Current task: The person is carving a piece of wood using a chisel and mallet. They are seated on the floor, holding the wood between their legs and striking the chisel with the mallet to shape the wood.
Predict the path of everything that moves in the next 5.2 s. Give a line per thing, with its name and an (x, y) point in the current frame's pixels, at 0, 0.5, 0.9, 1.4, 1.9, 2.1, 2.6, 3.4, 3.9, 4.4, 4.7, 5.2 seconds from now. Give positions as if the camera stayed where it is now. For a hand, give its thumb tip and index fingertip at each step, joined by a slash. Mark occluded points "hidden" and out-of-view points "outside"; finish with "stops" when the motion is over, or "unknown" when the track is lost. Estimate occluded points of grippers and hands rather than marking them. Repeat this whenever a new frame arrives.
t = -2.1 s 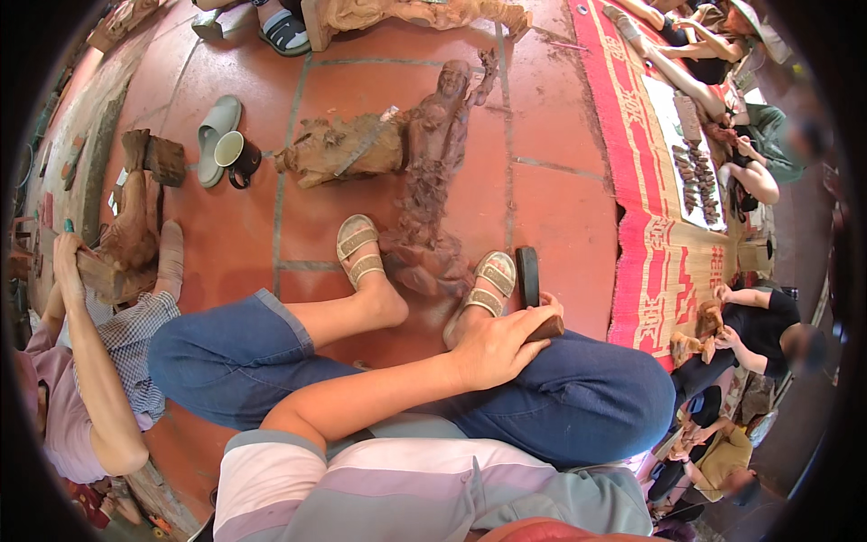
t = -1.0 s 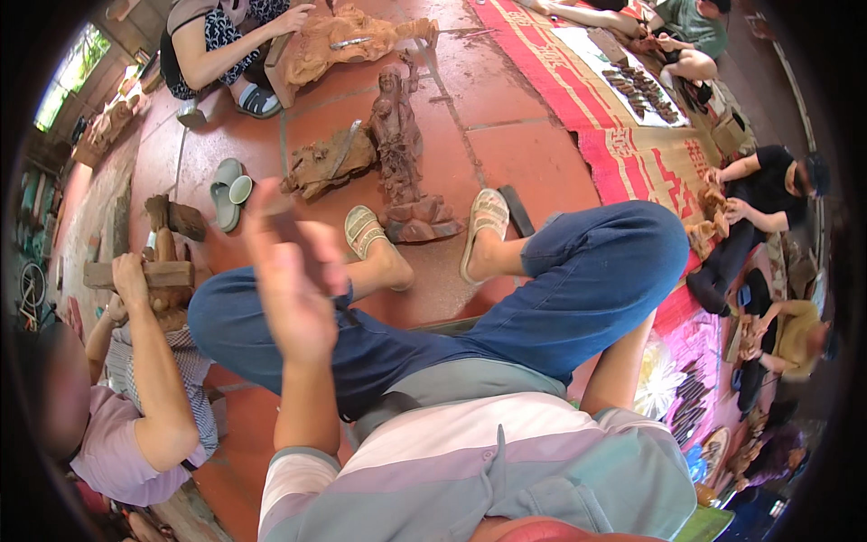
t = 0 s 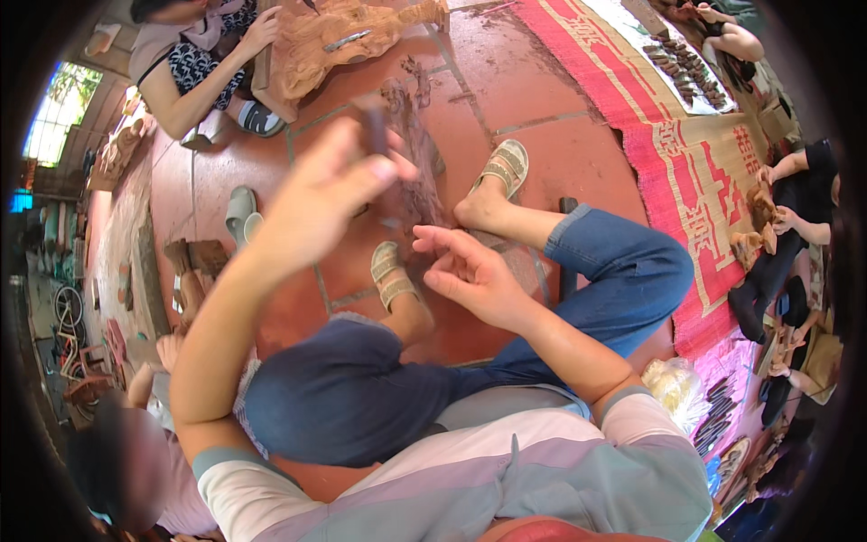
dark wooden-handled chisel: (378, 152) (450, 192) (459, 231) (489, 253) (466, 261) (472, 261) (473, 242) (455, 224) (461, 232) (713, 175) (692, 248) hidden
flat metal scraper blade: (357, 178) (357, 178) (357, 178) (357, 178) (357, 178) (357, 178) (357, 178) (357, 178) (360, 173) (348, 174) (362, 187) (450, 214)
dark carved wooden statue: (417, 163) (417, 163) (417, 163) (426, 184) (425, 178) stops
left hand: (386, 165)/(395, 144) (475, 232)/(468, 221) (415, 208)/(394, 197) (428, 226)/(410, 206) (434, 222)/(417, 204) (440, 229)/(419, 211) (428, 237)/(404, 216) (356, 206)/(352, 203) (346, 207)/(344, 200) (350, 225)/(346, 221) (359, 241)/(354, 236) (425, 255)/(432, 242)
right hand: (433, 278)/(421, 244) (505, 295)/(503, 280) (453, 280)/(450, 278) (471, 287)/(474, 280) (467, 302)/(468, 291) (471, 303)/(468, 288) (467, 284)/(465, 268) (459, 269)/(455, 264) (464, 275)/(460, 271) (685, 193)/(685, 192) (670, 257)/(668, 257) (685, 215)/(687, 204)

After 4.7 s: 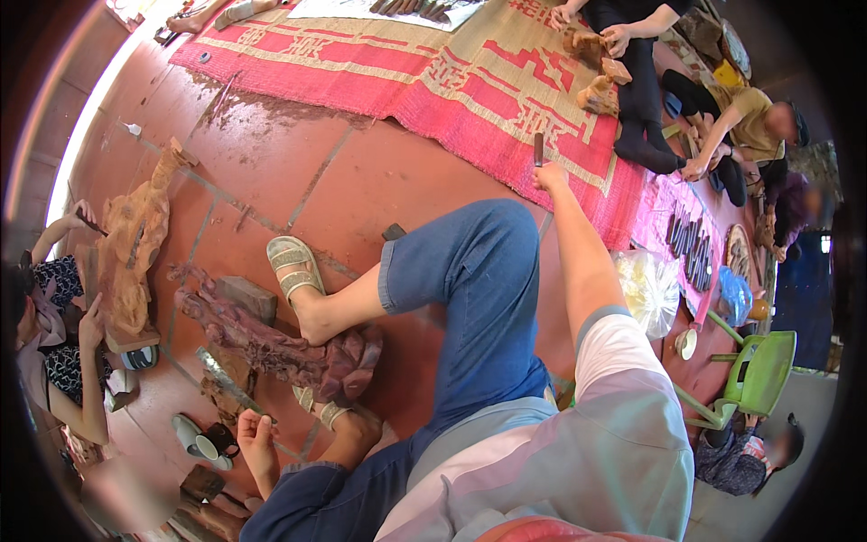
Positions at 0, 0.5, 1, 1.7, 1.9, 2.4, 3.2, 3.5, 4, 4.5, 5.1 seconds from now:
flat metal scraper blade: (228, 381) (286, 363) (311, 354) (320, 331) (315, 339) (340, 301) (338, 308) (339, 310) (331, 310) (294, 329) (256, 325)
dark carved wooden statue: (271, 343) (271, 343) (271, 343) (271, 343) (271, 343) (271, 343) (251, 345) (264, 330) (267, 333) (271, 334) (264, 329)
left hand: (264, 418)/(258, 416) (307, 399)/(305, 382) (293, 389)/(294, 377) (286, 396)/(277, 376) (283, 386)/(278, 366) (280, 380)/(251, 378) (312, 367)/(287, 355) (332, 363)/(293, 352) (327, 370)/(292, 362) (350, 374)/(299, 368) (342, 368)/(298, 356)
right hand: (529, 168)/(527, 169) (506, 130)/(500, 118) (307, 352)/(299, 345) (307, 353)/(291, 339) (305, 360)/(292, 345) (305, 318)/(304, 312) (313, 322)/(320, 316) (310, 327)/(316, 321) (302, 325)/(307, 324) (280, 332)/(282, 325) (248, 331)/(250, 324)

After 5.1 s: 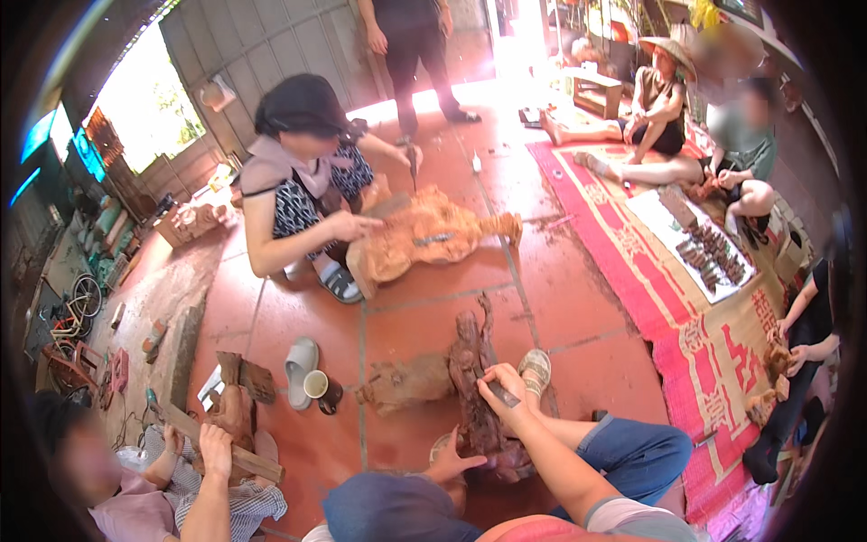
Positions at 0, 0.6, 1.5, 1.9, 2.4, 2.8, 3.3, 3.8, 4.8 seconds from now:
flat metal scraper blade: (497, 389) (489, 392) (492, 386) (482, 400) (492, 386) (496, 395) stops

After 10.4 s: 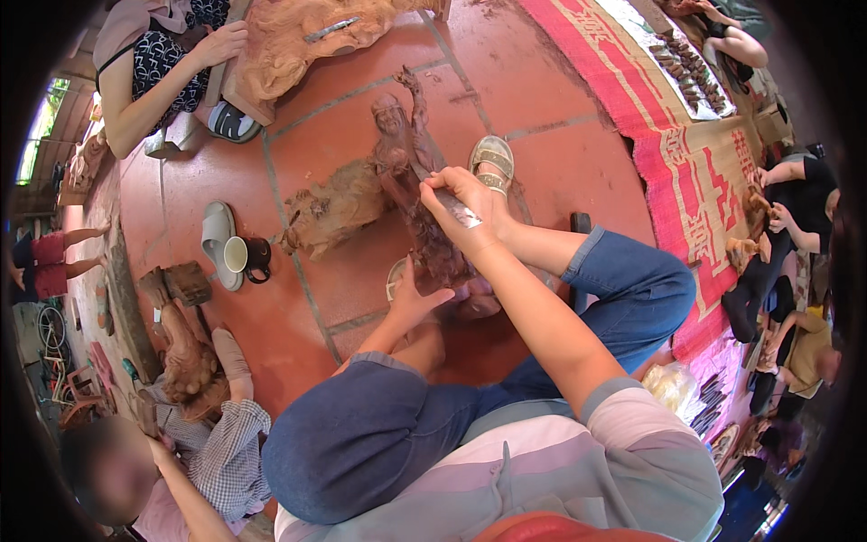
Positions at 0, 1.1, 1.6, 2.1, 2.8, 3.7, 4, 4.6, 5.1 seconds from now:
flat metal scraper blade: (454, 206) (446, 204) (452, 181) (465, 183) hidden (423, 194) (425, 166) (419, 172) (418, 164)
right hand: (425, 183)/(433, 182) (421, 187)/(428, 184) (429, 170)/(435, 167) (432, 172)/(439, 170) (421, 189)/(416, 187) (416, 188)/(414, 174) (421, 168)/(422, 161) stops

